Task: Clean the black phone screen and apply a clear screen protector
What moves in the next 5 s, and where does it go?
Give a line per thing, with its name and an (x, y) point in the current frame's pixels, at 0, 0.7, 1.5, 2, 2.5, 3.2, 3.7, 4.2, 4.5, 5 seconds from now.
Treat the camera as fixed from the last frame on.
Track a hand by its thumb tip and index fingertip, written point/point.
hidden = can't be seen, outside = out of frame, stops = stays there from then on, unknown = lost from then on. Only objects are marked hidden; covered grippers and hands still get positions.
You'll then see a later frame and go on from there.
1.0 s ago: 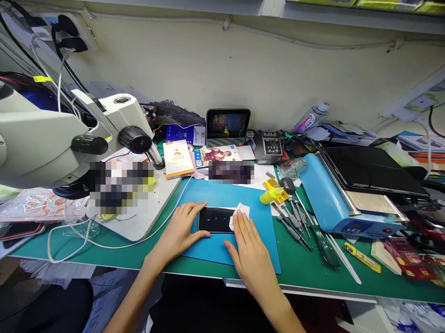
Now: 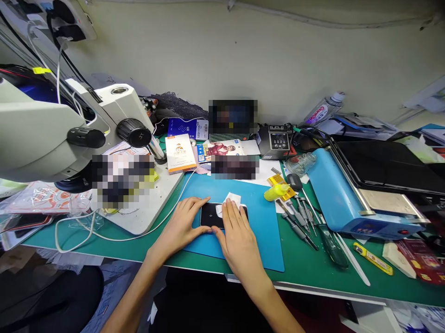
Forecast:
white cleaning wipe: (230, 203) (222, 216) (206, 203) (205, 208) (209, 216) (215, 205) (223, 210) (231, 219) (237, 211) (245, 208)
left hand: (210, 227)/(210, 199) (206, 218)/(206, 196) (173, 209)/(176, 224) (173, 211)/(174, 226) (176, 210)/(178, 224) (177, 209)/(179, 223) (180, 209)/(181, 223) stops
right hand: (213, 228)/(221, 203) (207, 246)/(214, 217) (191, 231)/(197, 206) (188, 237)/(195, 212) (194, 246)/(200, 219) (201, 229)/(207, 206) (208, 235)/(214, 211) (217, 245)/(223, 219) (222, 235)/(231, 209) (228, 230)/(240, 206)

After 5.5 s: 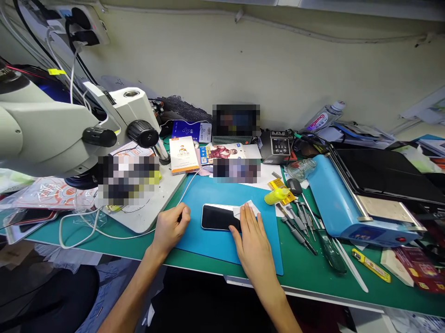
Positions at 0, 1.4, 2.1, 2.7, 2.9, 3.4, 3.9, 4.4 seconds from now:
black smartphone: (223, 218) (223, 218) (223, 218) (223, 218) (223, 218) (223, 218) (226, 226) (227, 231)
white cleaning wipe: (246, 209) (227, 212) (217, 205) (208, 213) (208, 217) (234, 220) (245, 224) (248, 231)
left hand: (187, 208)/(186, 221) (187, 207)/(187, 220) (186, 210)/(183, 225) (183, 208)/(180, 226) (185, 208)/(181, 225) (189, 208)/(186, 223) (212, 229)/(210, 207) (211, 232)/(207, 211)
right hand: (230, 228)/(243, 205) (209, 238)/(217, 213) (198, 234)/(209, 209) (189, 244)/(199, 217) (191, 247)/(199, 220) (219, 246)/(224, 220) (230, 247)/(239, 222) (234, 251)/(243, 225)

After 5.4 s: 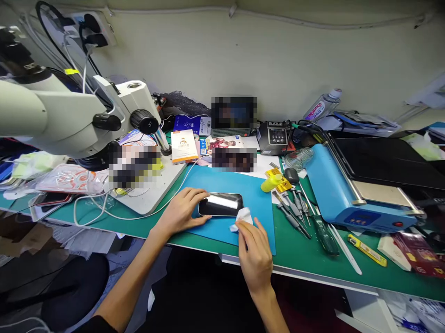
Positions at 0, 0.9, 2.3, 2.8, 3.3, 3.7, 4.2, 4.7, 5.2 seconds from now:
black smartphone: (221, 204) (224, 194) (219, 196) (228, 207) stops
white cleaning wipe: (243, 218) (255, 208) (242, 206) (259, 210) (258, 209) (246, 205) (207, 203) (244, 203) (244, 214)
left hand: (210, 213)/(210, 195) (208, 199)/(209, 185) (197, 201)/(205, 178) (206, 221)/(207, 187) (210, 217)/(210, 197) (209, 217)/(210, 196) (207, 216)/(209, 197) (210, 218)/(209, 191) (210, 217)/(210, 196)
right hand: (240, 231)/(234, 220) (260, 217)/(258, 203) (248, 209)/(241, 199) (262, 214)/(257, 208) (263, 213)/(258, 205) (252, 209)/(243, 199) (215, 203)/(204, 195) (251, 209)/(247, 195) (245, 226)/(249, 204)

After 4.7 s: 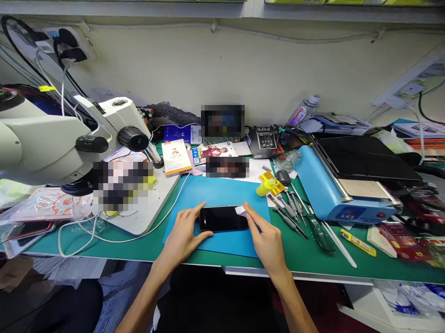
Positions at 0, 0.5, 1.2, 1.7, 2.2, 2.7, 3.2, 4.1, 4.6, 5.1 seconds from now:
white cleaning wipe: (241, 211) (241, 222) (244, 223) (237, 218) (239, 221) (260, 216) (234, 212) (231, 222) (227, 221) (218, 214)
right hand: (247, 217)/(242, 203) (244, 234)/(245, 212) (242, 241)/(246, 219) (225, 238)/(229, 214) (241, 233)/(240, 216) (259, 225)/(256, 217) (227, 228)/(233, 205) (221, 247)/(229, 219) (217, 243)/(225, 216) (209, 238)/(216, 210)

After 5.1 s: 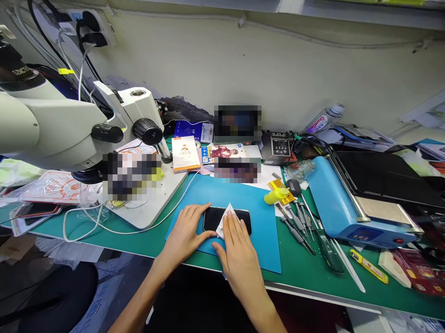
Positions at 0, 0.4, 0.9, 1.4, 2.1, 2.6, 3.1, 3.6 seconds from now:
white cleaning wipe: (225, 218) (218, 211) (207, 210) (206, 217) (217, 214) (238, 216) (243, 222) (281, 237)
left hand: (213, 230)/(212, 204) (189, 207)/(198, 199) (185, 212)/(181, 230) (186, 213)/(182, 231) (187, 213)/(182, 230) (190, 213)/(184, 230) (195, 214)/(192, 230) (197, 214)/(197, 218)
right hand: (213, 242)/(224, 215) (207, 230)/(217, 203) (197, 230)/(203, 204) (198, 236)/(202, 213) (210, 233)/(214, 210) (230, 231)/(240, 209) (241, 235)/(242, 214) (294, 234)/(286, 216)

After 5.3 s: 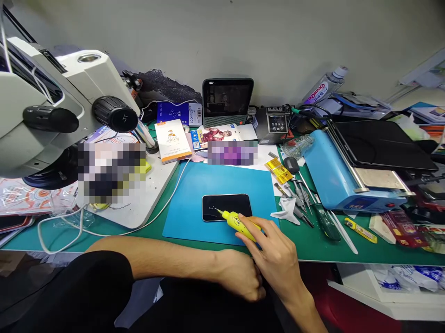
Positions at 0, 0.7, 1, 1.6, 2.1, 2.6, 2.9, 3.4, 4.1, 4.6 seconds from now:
white cleaning wipe: (286, 210) (286, 210) (286, 210) (286, 210) (290, 211) (250, 219) (248, 214) (244, 214) (239, 197) (232, 195)
yellow squeeze bottle: (241, 224) (273, 227) (300, 217) (279, 175) (275, 173) stops
left hand: (255, 283)/(251, 282) (271, 279)/(255, 273) (216, 215)/(213, 193) (216, 219)/(213, 193) (217, 219)/(209, 195) stops
right hand: (242, 233)/(238, 215) (276, 234)/(276, 219) (304, 224)/(305, 208) (280, 181)/(288, 166) (294, 220)/(290, 215) (253, 235)/(248, 219) (251, 233)/(251, 215) (241, 235)/(246, 211) (234, 221)/(243, 196) (226, 222)/(235, 195)

